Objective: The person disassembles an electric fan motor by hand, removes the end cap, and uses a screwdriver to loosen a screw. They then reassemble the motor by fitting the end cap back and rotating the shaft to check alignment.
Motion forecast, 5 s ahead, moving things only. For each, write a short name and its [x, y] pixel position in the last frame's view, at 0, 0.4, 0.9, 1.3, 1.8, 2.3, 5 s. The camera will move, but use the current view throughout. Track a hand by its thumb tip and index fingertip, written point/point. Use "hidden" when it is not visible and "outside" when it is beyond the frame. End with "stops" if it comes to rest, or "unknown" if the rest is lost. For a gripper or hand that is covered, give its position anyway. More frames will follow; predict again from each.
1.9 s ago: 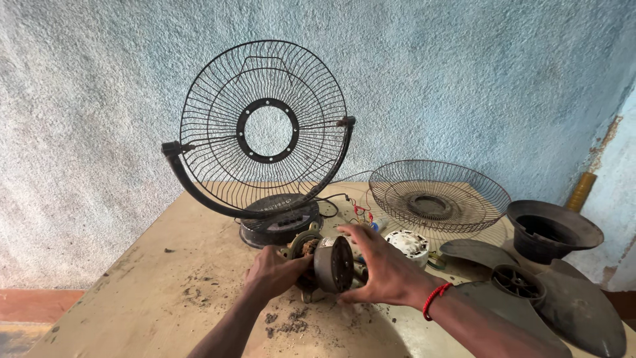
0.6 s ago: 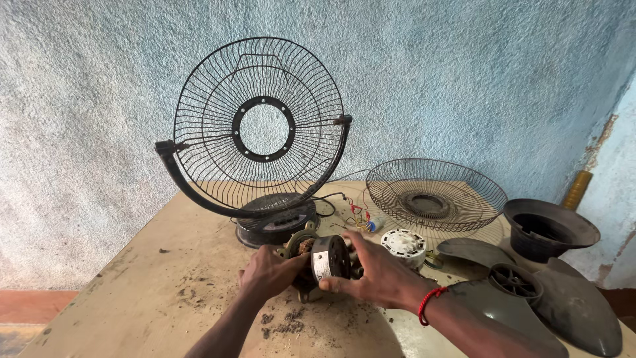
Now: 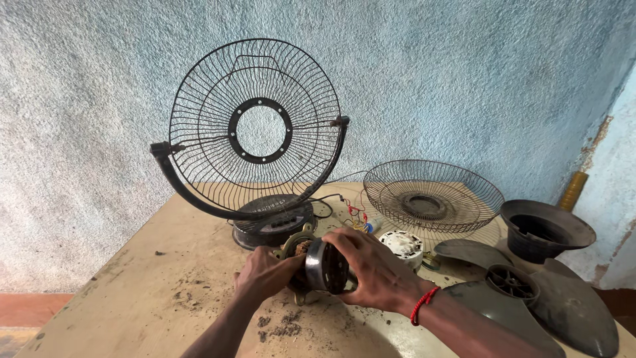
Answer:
black round motor end cap: [327, 266] [327, 262] [327, 265] [320, 263] [312, 257] [312, 251] [300, 250]
fan motor body with metal flange: [297, 261] [297, 260] [297, 260] [292, 258] [285, 256] [303, 281] [294, 280]
left hand: [301, 260]/[283, 278] [303, 259]/[284, 279] [304, 260]/[285, 278] [304, 264]/[298, 267] [286, 255]/[287, 258] [290, 251]/[292, 255] [277, 232]/[281, 231]
right hand: [326, 306]/[323, 242] [324, 300]/[337, 233] [332, 306]/[329, 235] [321, 300]/[321, 229] [306, 291]/[316, 226] [309, 272]/[319, 230] unknown

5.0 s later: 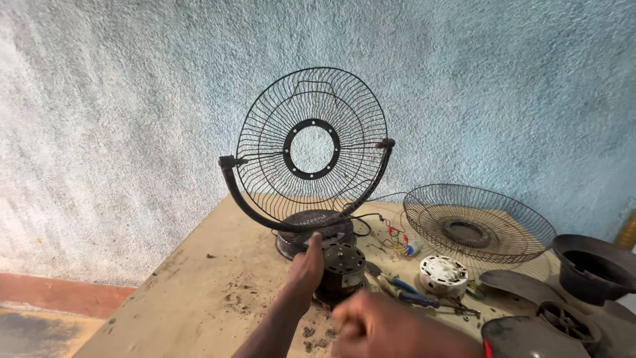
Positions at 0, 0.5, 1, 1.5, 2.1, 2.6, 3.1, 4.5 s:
black round motor end cap: [342, 266] [345, 268] [342, 268] [344, 271] [344, 271] [341, 275] [345, 280] [345, 283]
fan motor body with metal flange: [335, 296] [341, 299] [342, 300] [343, 304] [342, 303] [340, 305] [344, 310] [342, 310]
left hand: [322, 247]/[323, 245] [323, 232]/[321, 261] [329, 242]/[323, 254] [321, 236]/[319, 257] [322, 245]/[325, 250] [318, 253]/[309, 272] [322, 252]/[311, 276] [331, 256]/[329, 286]

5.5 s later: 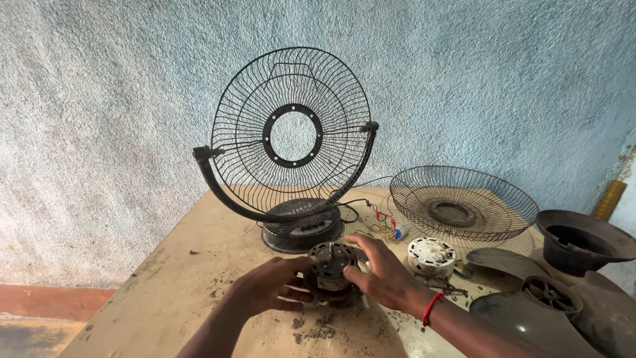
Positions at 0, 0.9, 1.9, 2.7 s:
left hand: [310, 258]/[314, 277] [327, 284]/[303, 261] [300, 267]/[307, 279] [303, 251]/[304, 282]
right hand: [344, 275]/[348, 242] [341, 280]/[346, 247] [333, 283]/[347, 237] [334, 276]/[348, 244]

